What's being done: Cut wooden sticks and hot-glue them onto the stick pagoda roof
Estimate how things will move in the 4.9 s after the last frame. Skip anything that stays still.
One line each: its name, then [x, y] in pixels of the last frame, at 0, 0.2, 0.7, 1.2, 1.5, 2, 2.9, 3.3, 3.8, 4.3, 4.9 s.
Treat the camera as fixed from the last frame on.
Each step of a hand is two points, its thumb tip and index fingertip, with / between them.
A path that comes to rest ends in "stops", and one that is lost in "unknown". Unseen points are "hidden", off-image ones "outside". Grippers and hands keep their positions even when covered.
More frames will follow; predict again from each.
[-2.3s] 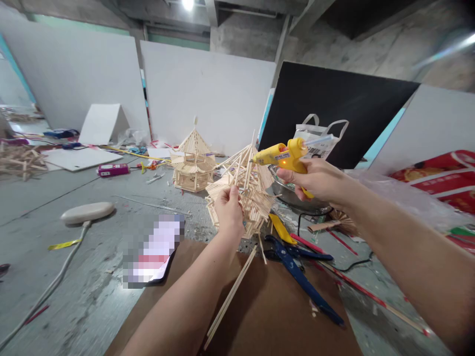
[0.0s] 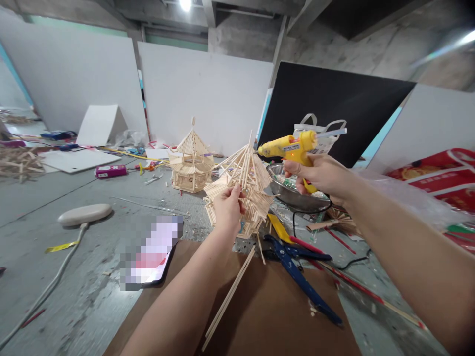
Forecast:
yellow hot glue gun: [295, 148] [318, 166] [329, 209] [336, 237] stops
right hand: [284, 162]/[288, 174] [308, 174]/[303, 180] unknown

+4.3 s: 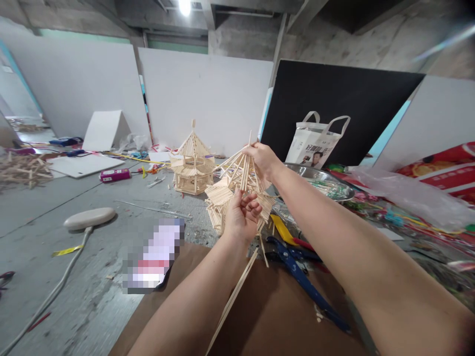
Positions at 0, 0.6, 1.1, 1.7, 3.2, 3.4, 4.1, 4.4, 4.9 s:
left hand: [240, 190]/[248, 191] [242, 189]/[246, 189] [241, 190]/[248, 190] [240, 188]/[245, 190] [249, 241]/[245, 243] [248, 193]/[241, 184] [251, 180]/[243, 186] stops
right hand: [243, 151]/[243, 152] [244, 154]/[245, 151] [244, 154]/[244, 151] [254, 153]/[257, 143] [277, 265]/[267, 261] [278, 223]/[274, 214] [263, 201]/[261, 188] stops

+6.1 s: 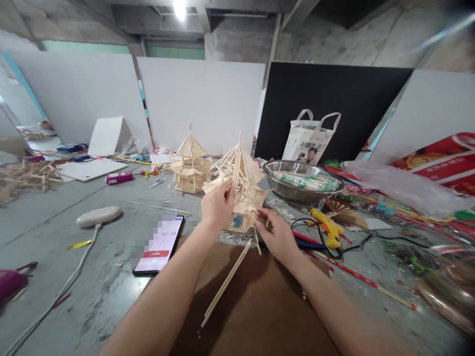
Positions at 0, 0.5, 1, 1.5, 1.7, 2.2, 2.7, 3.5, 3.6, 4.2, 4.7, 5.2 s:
short wooden stick: [258, 242] [258, 242] hidden hidden hidden hidden [253, 240] [259, 225] [260, 208] [230, 171] stops
long wooden stick: [227, 285] [227, 285] [227, 285] [230, 284] [231, 283] [242, 285] stops
left hand: [234, 188]/[233, 184] [249, 232]/[250, 231] [248, 234]/[251, 236] [246, 236]/[248, 239] [246, 236]/[246, 240] [243, 232]/[241, 238] [248, 245]/[248, 244] [252, 226]/[249, 231] [252, 211]/[249, 221] [228, 181]/[233, 186] [233, 183]/[236, 188] [233, 182]/[235, 187]
right hand: [258, 221]/[255, 209] [242, 267]/[231, 264] [244, 261]/[234, 262] [242, 260]/[237, 263] [242, 259]/[236, 262] [256, 244]/[255, 242] [259, 243]/[260, 245] [265, 222]/[266, 225] [268, 205]/[270, 208] [251, 167]/[251, 166] [243, 172]/[231, 160] [242, 174]/[230, 162]

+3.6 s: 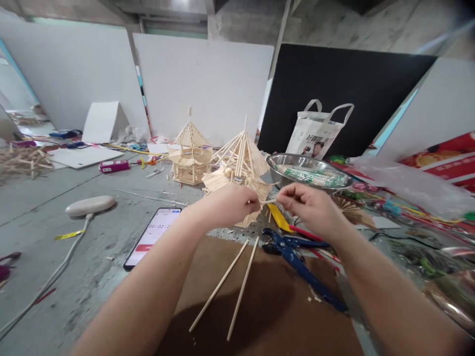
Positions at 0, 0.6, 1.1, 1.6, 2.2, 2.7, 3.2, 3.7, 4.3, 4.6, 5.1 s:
short wooden stick: [267, 202] [233, 159] [236, 162] [235, 161] [235, 162] [235, 161] [236, 160] [237, 160] [266, 163] [306, 206] [281, 225]
left hand: [258, 205]/[253, 216] [231, 171]/[236, 177] [236, 173]/[239, 179] [237, 173]/[238, 178] [233, 174]/[238, 177] [236, 173]/[237, 178] [235, 174]/[237, 178] [235, 175]/[238, 179] [255, 184]/[257, 185] [288, 218]/[288, 225] [275, 237]/[274, 246]
right hand: [277, 199]/[278, 202] [258, 156]/[257, 154] [248, 162]/[235, 148] [247, 164]/[234, 150] [246, 165]/[234, 152] [248, 165]/[238, 151] [267, 187]/[260, 172] [267, 197]/[260, 187] [289, 194]/[289, 174] [318, 200]/[308, 200] [274, 228]/[271, 227]

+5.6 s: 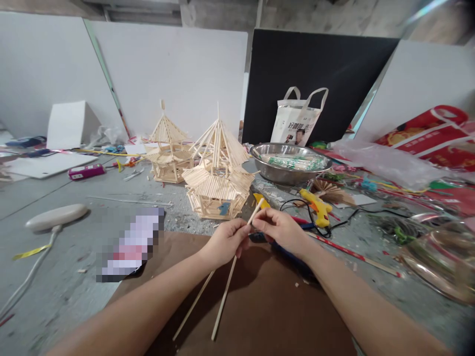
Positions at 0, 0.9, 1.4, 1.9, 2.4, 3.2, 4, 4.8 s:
blue-handled cutters: [281, 249] [287, 202] [262, 216] [261, 218] [261, 220] stops
short wooden stick: [254, 214] [240, 209] [244, 213] [246, 216] [244, 220] [238, 223] [239, 221] [241, 221]
left hand: [251, 225]/[249, 236] [233, 215]/[228, 229] [235, 217]/[226, 233] [237, 219]/[227, 233] [237, 222]/[232, 234] [240, 224]/[239, 230] [247, 223]/[253, 226] [249, 222]/[247, 233]
right hand: [254, 222]/[255, 225] [285, 213]/[279, 194] [265, 228]/[258, 212] [264, 229]/[258, 215] [264, 231]/[261, 222] [260, 234]/[258, 225] [260, 232]/[255, 218] [263, 232]/[262, 227]

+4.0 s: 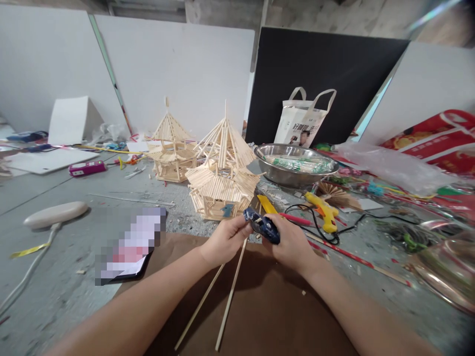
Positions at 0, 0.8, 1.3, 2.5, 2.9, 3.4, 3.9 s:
blue-handled cutters: [263, 226] [264, 226] [269, 219] [269, 231] stops
short wooden stick: [246, 225] [248, 225] [245, 217] [218, 152] stops
left hand: [255, 228]/[260, 230] [256, 227]/[254, 238] [249, 217]/[247, 222] [214, 162]/[217, 173] [214, 162]/[219, 170] stops
right hand: [266, 236]/[261, 222] [269, 236]/[268, 232] [269, 228]/[270, 211] [242, 128]/[244, 129] [231, 138]/[238, 128] [219, 141]/[234, 124] [218, 144]/[232, 125]

